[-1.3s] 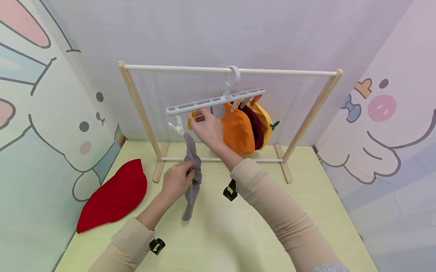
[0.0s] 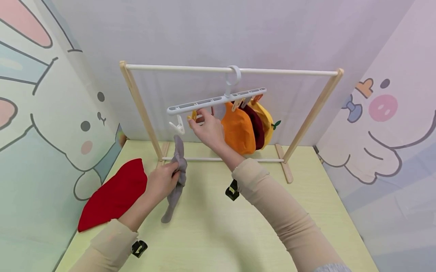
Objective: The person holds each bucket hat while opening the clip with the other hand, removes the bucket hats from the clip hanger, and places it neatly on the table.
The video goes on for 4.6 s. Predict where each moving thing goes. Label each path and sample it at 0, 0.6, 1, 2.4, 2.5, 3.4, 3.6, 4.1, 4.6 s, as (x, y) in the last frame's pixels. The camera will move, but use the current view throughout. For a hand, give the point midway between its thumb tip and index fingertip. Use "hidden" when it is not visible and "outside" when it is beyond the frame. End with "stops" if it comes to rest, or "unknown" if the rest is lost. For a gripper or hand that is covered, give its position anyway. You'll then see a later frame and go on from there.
gray bucket hat: (178, 178) (172, 179) (167, 181) (156, 189) (156, 189) (162, 189) (161, 190) stops
left hand: (175, 176) (168, 175) (164, 176) (154, 181) (155, 181) (163, 192) (166, 193) (174, 198) (181, 205)

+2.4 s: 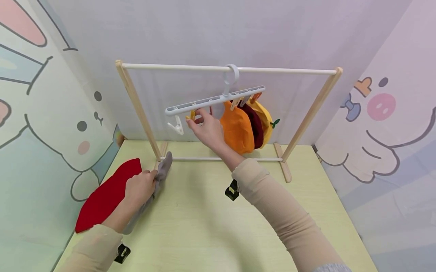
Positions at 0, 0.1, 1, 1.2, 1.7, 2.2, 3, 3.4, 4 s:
gray bucket hat: (154, 189) (154, 190) (160, 189) (160, 190) stops
left hand: (152, 181) (153, 182) (162, 192) (164, 193) (172, 198) (179, 205) (181, 205) (180, 205) (178, 203)

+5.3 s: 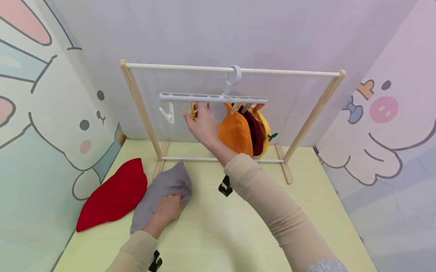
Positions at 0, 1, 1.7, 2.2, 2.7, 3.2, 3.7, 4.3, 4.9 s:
orange bucket hat: (236, 133) (236, 133) (236, 133) (236, 133) (236, 133) (236, 133) (236, 133) (230, 139) (229, 139)
right hand: (187, 111) (189, 110) (194, 120) (200, 125) (209, 135) (226, 131) (238, 132) (244, 138) (242, 140)

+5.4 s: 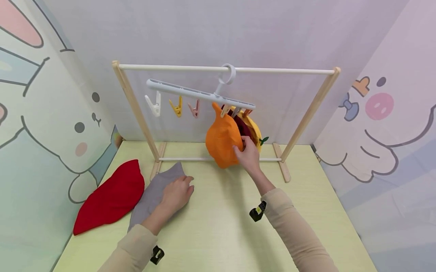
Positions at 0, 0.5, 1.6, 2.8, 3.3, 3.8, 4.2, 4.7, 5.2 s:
orange bucket hat: (223, 140) (225, 144) (226, 151) (223, 154) stops
left hand: (191, 186) (200, 172) (220, 142) (229, 119) (231, 116) stops
right hand: (237, 143) (239, 144) (232, 152) (227, 155) (225, 157) (224, 159) stops

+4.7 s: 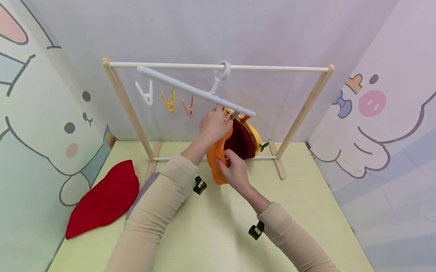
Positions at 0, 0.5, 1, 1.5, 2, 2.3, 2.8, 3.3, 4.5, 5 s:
orange bucket hat: (217, 155) (216, 155) (215, 154) (216, 154) (216, 155) (215, 156) (216, 157) (217, 160) (218, 185) (215, 189)

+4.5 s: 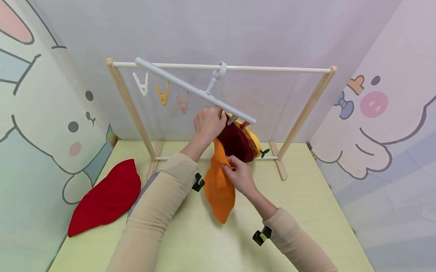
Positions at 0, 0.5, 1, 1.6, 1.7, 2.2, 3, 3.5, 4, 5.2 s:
orange bucket hat: (219, 184) (216, 189) (210, 192) (205, 197) (206, 198) (211, 200) (215, 199) (216, 199) (217, 199) (211, 201)
right hand: (222, 166) (217, 169) (211, 171) (206, 176) (207, 177) (215, 177) (226, 181) (230, 183) (233, 186) (228, 186)

